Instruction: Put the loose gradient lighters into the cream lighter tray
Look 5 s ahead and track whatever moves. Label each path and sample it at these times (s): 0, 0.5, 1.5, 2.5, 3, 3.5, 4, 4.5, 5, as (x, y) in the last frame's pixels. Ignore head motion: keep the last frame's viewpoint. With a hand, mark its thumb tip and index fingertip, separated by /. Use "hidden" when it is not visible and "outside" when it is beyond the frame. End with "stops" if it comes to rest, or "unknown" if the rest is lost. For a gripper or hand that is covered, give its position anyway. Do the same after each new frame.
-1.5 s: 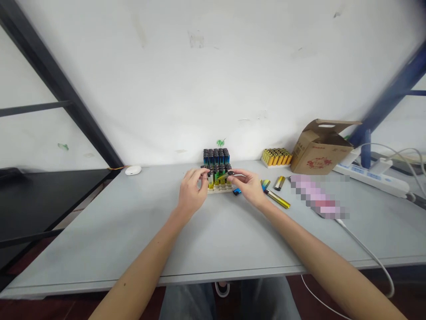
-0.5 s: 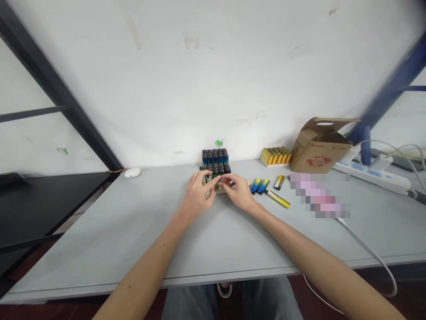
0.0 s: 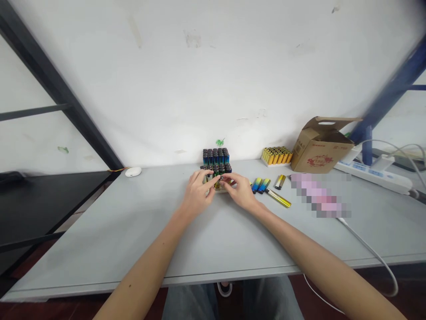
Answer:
yellow-silver gradient lighter: (280, 199) (280, 199) (264, 192) (250, 187) (248, 164) (253, 170) (246, 174) (228, 191) (212, 186)
blue-yellow gradient lighter: (256, 185) (253, 183) (245, 179) (240, 176) (240, 176) (240, 176) hidden hidden hidden
blue-yellow gradient lighter: (264, 186) (264, 186) (253, 179) (246, 180) (246, 180) hidden hidden hidden hidden
left hand: (210, 185)/(221, 177) (211, 186)/(217, 174) (211, 185)/(217, 175) (204, 179)/(203, 168) (199, 177)/(199, 169) (202, 179)/(207, 175) (229, 188)/(234, 187) (235, 192)/(233, 196) (216, 179)/(223, 179)
right hand: (223, 182)/(219, 179) (231, 191)/(236, 176) (231, 193)/(236, 178) (255, 192)/(249, 187) (239, 162)/(245, 165) (246, 160)/(240, 161) (248, 159)/(231, 163) (242, 166)/(222, 167) (264, 155)/(236, 158)

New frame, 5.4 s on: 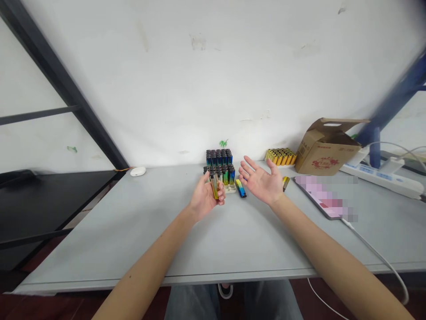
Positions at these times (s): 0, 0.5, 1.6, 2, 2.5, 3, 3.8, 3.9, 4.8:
yellow-silver gradient lighter: (215, 188) (213, 189) (216, 191) (216, 192) (222, 193) (230, 180) (227, 183) (226, 183) (226, 180)
yellow-silver gradient lighter: (286, 183) (286, 183) (286, 183) (286, 183) (286, 183) (286, 183) (286, 183) (286, 183) (266, 167)
left hand: (211, 171)/(219, 188) (212, 177)/(215, 188) (214, 180)/(217, 192) (213, 176)/(221, 193) (209, 174)/(231, 197) (209, 173)/(237, 194) (227, 193)/(229, 178) (226, 192)/(228, 177) (225, 191)/(221, 172)
right hand: (266, 158)/(244, 158) (266, 158)/(246, 158) (262, 160)/(246, 158) (260, 159)/(244, 160) (230, 183)/(226, 181) (236, 175)/(233, 174) (230, 181)/(228, 177) (230, 181)/(228, 177) (264, 178)/(262, 166)

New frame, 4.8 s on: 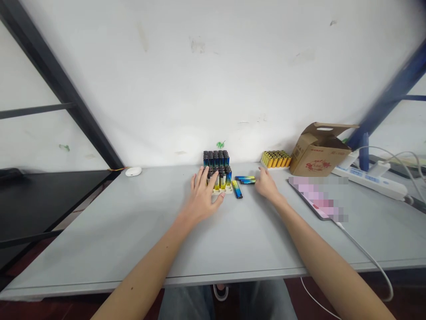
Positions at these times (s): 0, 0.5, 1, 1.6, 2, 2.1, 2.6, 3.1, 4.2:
yellow-silver gradient lighter: (262, 169) (264, 169) (230, 182) (222, 188) (220, 182) (216, 190) (213, 192) stops
left hand: (221, 192)/(217, 173) (212, 184)/(209, 173) (222, 190)/(228, 182) (223, 189)/(221, 188) (224, 188)/(221, 184) (223, 187)/(220, 186) (211, 176)/(217, 190) (209, 179)/(211, 191) (212, 179)/(215, 192)
right hand: (259, 180)/(258, 168) (262, 174)/(256, 165) (234, 186)/(230, 165) (246, 165)/(232, 164) (248, 163)/(235, 168) stops

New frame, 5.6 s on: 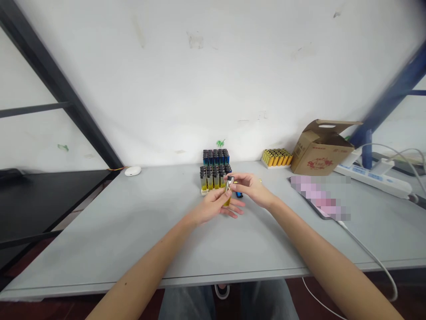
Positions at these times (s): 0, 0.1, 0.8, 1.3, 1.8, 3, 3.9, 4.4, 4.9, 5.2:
yellow-silver gradient lighter: (228, 191) (231, 181) stops
blue-yellow gradient lighter: (239, 193) (239, 193) (239, 193) (239, 193) (239, 193) (239, 191) (254, 166) stops
left hand: (233, 189)/(239, 195) (231, 186)/(237, 192) (215, 179)/(221, 183) (222, 191)/(225, 183) (214, 190)/(200, 169) (213, 193)/(205, 183) (209, 181)/(196, 163) (198, 177)/(199, 166) (198, 179)/(202, 171) (198, 179)/(202, 172)
right hand: (232, 186)/(227, 182) (235, 179)/(231, 177) (231, 180)/(230, 177) (234, 182)/(229, 170) (239, 180)/(236, 165) (238, 192)/(241, 194) (255, 160)/(264, 165) (251, 167)/(255, 161) (253, 163)/(255, 165) (248, 168)/(252, 163)

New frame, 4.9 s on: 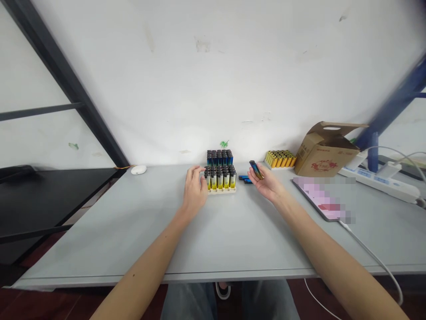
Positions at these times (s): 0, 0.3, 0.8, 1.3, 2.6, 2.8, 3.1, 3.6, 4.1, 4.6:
blue-yellow gradient lighter: (256, 170) (256, 167) (255, 166) (258, 175) (258, 175) (257, 176) (255, 177) (248, 177) (235, 181) (228, 188)
left hand: (202, 178)/(206, 171) (202, 178)/(206, 172) (203, 178)/(206, 172) (202, 178)/(206, 175) (204, 178)/(208, 175) (204, 178)/(209, 175) (204, 177)/(209, 175) (204, 176)/(208, 175) (212, 179)/(214, 176) (229, 191)/(226, 184)
right hand: (256, 164)/(258, 166) (252, 169)/(256, 163) (252, 162)/(251, 167) (267, 156)/(261, 179) (257, 163)/(261, 178) (255, 162)/(260, 178) (252, 164)/(258, 180) (254, 164)/(245, 176) (234, 182)/(233, 175) (228, 189)/(231, 181)

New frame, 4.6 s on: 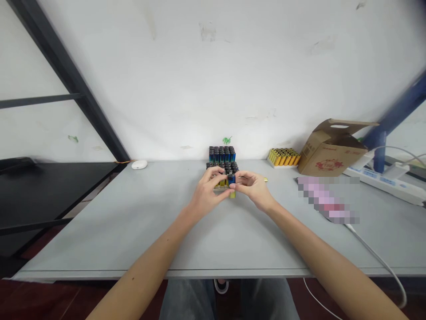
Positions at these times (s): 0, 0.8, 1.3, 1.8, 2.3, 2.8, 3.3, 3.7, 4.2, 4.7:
blue-yellow gradient lighter: (232, 185) (218, 179) (220, 180) (220, 179) (214, 179) stops
blue-yellow gradient lighter: (253, 175) (253, 175) (253, 175) (253, 175) (253, 175) (254, 175) (255, 177) (255, 177) (272, 170) (283, 168)
left hand: (232, 188)/(229, 181) (216, 180)/(217, 175) (218, 182)/(219, 178) (219, 181)/(219, 177) (215, 180)/(216, 178) (216, 181)/(217, 171) (215, 179)/(216, 165) (216, 179)/(215, 168) (213, 175)/(211, 161) (212, 174)/(214, 166)
right hand: (231, 186)/(235, 178) (262, 163)/(259, 165) (260, 167)/(256, 168) (263, 166)/(259, 167) (261, 168)/(257, 169) (256, 174)/(255, 170) (251, 178)/(249, 172) (254, 176)/(249, 176) (265, 159)/(259, 161) (268, 159)/(256, 161)

